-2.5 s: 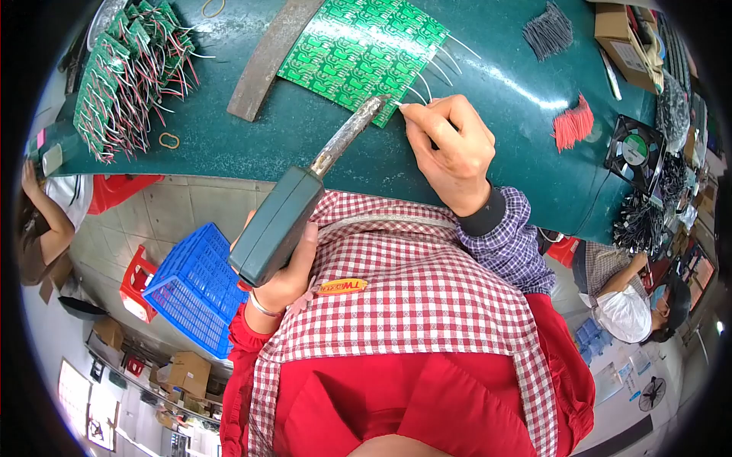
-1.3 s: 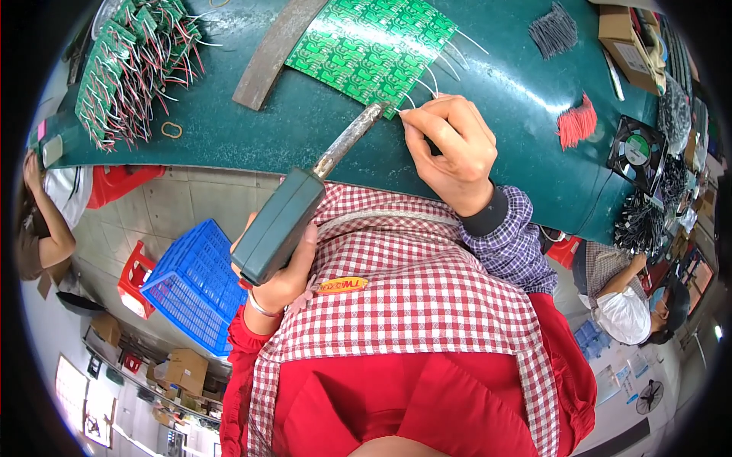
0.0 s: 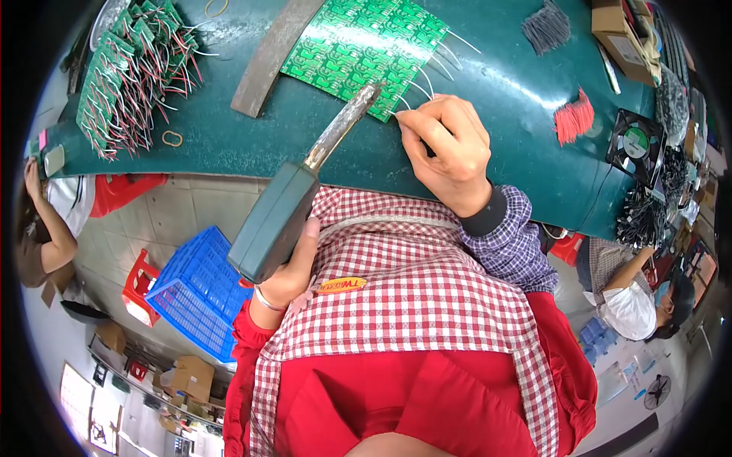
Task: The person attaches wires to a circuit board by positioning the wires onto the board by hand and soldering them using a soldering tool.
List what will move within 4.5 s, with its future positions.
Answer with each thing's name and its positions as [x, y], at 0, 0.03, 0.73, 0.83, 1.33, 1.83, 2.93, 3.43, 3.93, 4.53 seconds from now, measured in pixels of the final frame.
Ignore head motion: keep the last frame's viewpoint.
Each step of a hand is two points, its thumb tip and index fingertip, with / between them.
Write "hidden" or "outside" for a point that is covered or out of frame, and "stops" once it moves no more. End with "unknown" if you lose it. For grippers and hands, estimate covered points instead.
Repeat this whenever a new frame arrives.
dark green soldering gun: [288, 200] [288, 198] [299, 160] [300, 160] [291, 144] [289, 141] [299, 131] [286, 139] [307, 125] [315, 152]
small bunch of red wires: hidden hidden hidden hidden hidden hidden [574, 111] [519, 69] [441, 47] [428, 59]
short white wire: [393, 113] [394, 114] [413, 123] stops
left hand: [313, 226]/[302, 205] [316, 224]/[305, 201] [327, 193]/[318, 171] [328, 197]/[309, 157] [309, 178]/[295, 147] [307, 175]/[296, 145] [315, 171]/[300, 136] [310, 179]/[293, 145] [323, 174]/[308, 129] [332, 192]/[319, 170]
right hand: [407, 124]/[406, 119] [408, 125]/[406, 120] [428, 94]/[435, 84] [430, 94]/[435, 85] [552, 110]/[556, 105] [560, 131]/[567, 129] [581, 119]/[581, 119] [534, 75]/[534, 74] [450, 57]/[452, 46] [440, 73]/[441, 60]

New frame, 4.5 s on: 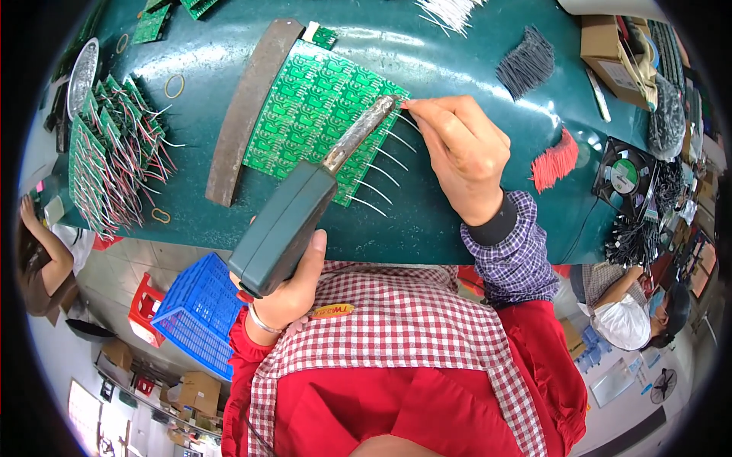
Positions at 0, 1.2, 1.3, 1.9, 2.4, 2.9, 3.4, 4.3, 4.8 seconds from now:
dark green soldering gun: [300, 201] [296, 206] [296, 204] [305, 201] [273, 203] [74, 236] [109, 210] [308, 205] [313, 205]
small bunch of red wires: [405, 105] [399, 105] [399, 105] [398, 105] [397, 105] [428, 118] [420, 110] [404, 121] [405, 121]
left hand: [317, 237]/[304, 218] [315, 241]/[302, 225] [316, 239]/[303, 225] [316, 233]/[307, 219] [297, 235]/[279, 213] [114, 203]/[80, 209] [159, 214]/[140, 189] [326, 235]/[317, 223] [330, 233]/[321, 222]

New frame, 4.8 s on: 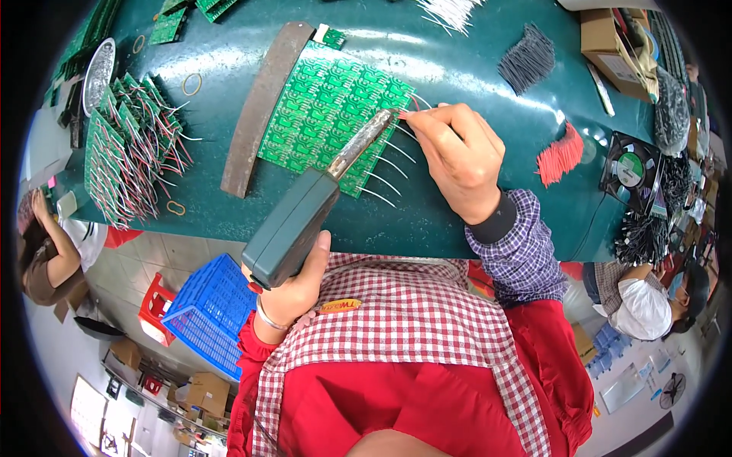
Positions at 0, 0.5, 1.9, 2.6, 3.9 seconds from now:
dark green soldering gun: [307, 206] [300, 206] [34, 244] [240, 212] [300, 222]
left hand: [324, 236]/[314, 223] [319, 238]/[311, 226] [60, 216]/[47, 218] [271, 243]/[245, 211] [314, 254]/[300, 235]

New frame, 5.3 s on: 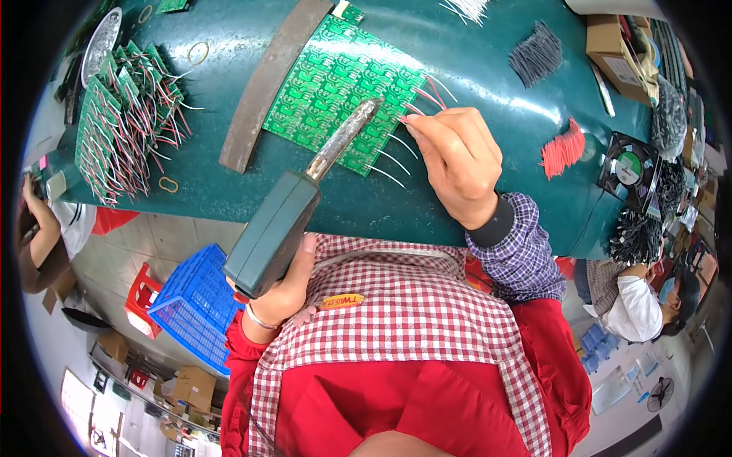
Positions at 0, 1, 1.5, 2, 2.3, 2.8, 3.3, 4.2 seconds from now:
dark green soldering gun: [289, 210] [293, 217] [298, 219] [297, 220] [297, 220] [298, 221] [303, 219] [304, 221]

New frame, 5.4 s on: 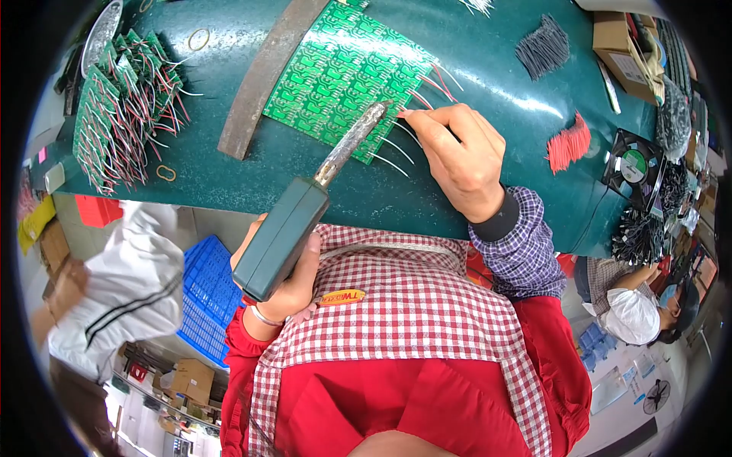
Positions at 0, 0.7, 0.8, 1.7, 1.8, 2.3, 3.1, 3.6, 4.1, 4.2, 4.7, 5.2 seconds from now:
dark green soldering gun: [295, 215] [279, 187] [258, 179] [277, 205] [288, 208] [297, 205] [296, 209] [287, 211] [291, 218] [294, 219] [301, 220] [301, 222]
left hand: [311, 241]/[302, 223] [287, 221]/[270, 204] [277, 212]/[258, 196] [295, 242]/[278, 206] [303, 244]/[292, 214] [310, 236]/[301, 216] [310, 239]/[300, 218] [306, 243]/[295, 220] [308, 247]/[296, 227] [311, 246]/[300, 227] stops

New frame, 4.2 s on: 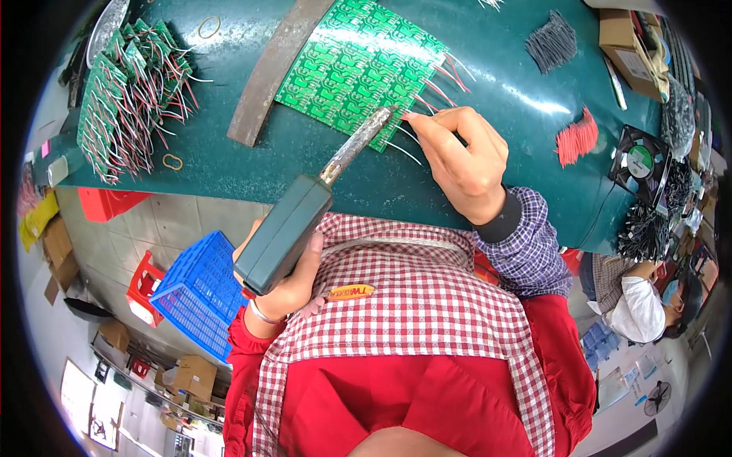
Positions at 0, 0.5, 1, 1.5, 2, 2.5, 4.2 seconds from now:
dark green soldering gun: [299, 211] [305, 213] [305, 215] [300, 217] [300, 216] [294, 221] [302, 227]
right hand: [421, 129]/[416, 118] [422, 128]/[416, 118] [420, 130]/[414, 118] [420, 129]/[415, 118] [419, 130]/[416, 119] [411, 138]/[411, 132] [411, 137]/[409, 131]

